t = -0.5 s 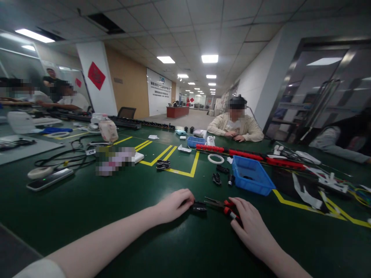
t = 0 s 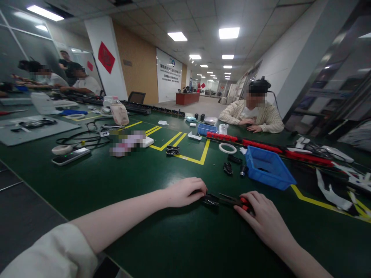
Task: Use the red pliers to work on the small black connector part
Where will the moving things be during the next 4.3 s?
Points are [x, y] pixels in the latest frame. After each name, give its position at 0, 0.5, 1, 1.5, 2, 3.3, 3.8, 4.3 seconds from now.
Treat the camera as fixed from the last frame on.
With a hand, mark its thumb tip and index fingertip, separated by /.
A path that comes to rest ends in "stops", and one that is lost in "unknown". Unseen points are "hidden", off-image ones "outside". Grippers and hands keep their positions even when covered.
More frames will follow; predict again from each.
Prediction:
red-handled pliers: [242, 203] [244, 205] [241, 208] [241, 211] [238, 214] [237, 216] [239, 209] [244, 208]
small black cable bundle with connector: [209, 200] [210, 200] [209, 201] [209, 203] [213, 219] [223, 225] [220, 215] [223, 211]
left hand: [203, 196]/[204, 198] [203, 198]/[205, 199] [202, 197]/[204, 198] [204, 205]/[205, 199] [209, 222]/[213, 213] [213, 221]/[220, 212] [228, 243]/[223, 184] [239, 237]/[232, 202]
right hand: [236, 205]/[238, 200] [238, 208]/[240, 203] [238, 212]/[239, 204] [238, 215]/[237, 205] [236, 219]/[236, 207] [236, 216]/[239, 218] [230, 212]/[240, 213] [244, 212]/[245, 210]

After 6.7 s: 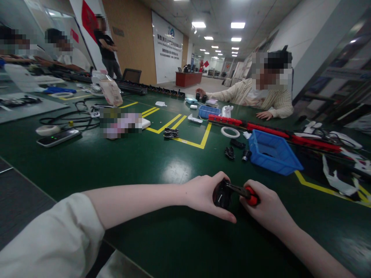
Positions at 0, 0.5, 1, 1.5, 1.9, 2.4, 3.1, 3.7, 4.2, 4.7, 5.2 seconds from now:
left hand: [237, 227]/[230, 189] [236, 229]/[231, 189] [235, 228]/[229, 195] [231, 211]/[225, 200] [229, 202]/[223, 196] [233, 221]/[229, 188] [233, 224]/[229, 192] [229, 221]/[233, 182] [233, 218]/[232, 180] [235, 215]/[229, 189] [235, 215]/[229, 189]

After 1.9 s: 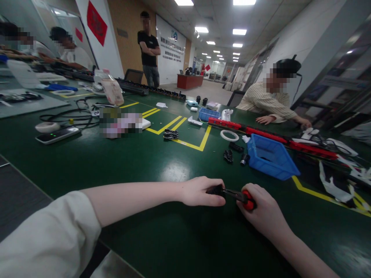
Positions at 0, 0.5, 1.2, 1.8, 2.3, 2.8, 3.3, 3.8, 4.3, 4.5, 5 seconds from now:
left hand: [227, 205]/[221, 199] [230, 224]/[227, 191] [229, 226]/[227, 195] [226, 223]/[231, 185] [230, 220]/[230, 183] [232, 217]/[226, 192] [232, 218]/[227, 191] [232, 221]/[227, 192] [228, 203]/[223, 197] [226, 193]/[224, 199] [223, 184]/[222, 199]

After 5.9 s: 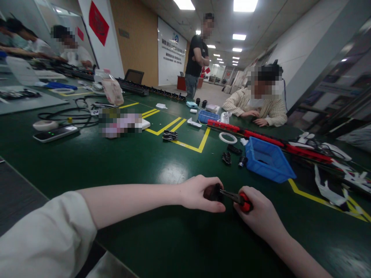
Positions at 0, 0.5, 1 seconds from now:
left hand: [226, 213]/[221, 197] [222, 188]/[216, 201] [223, 229]/[225, 190]

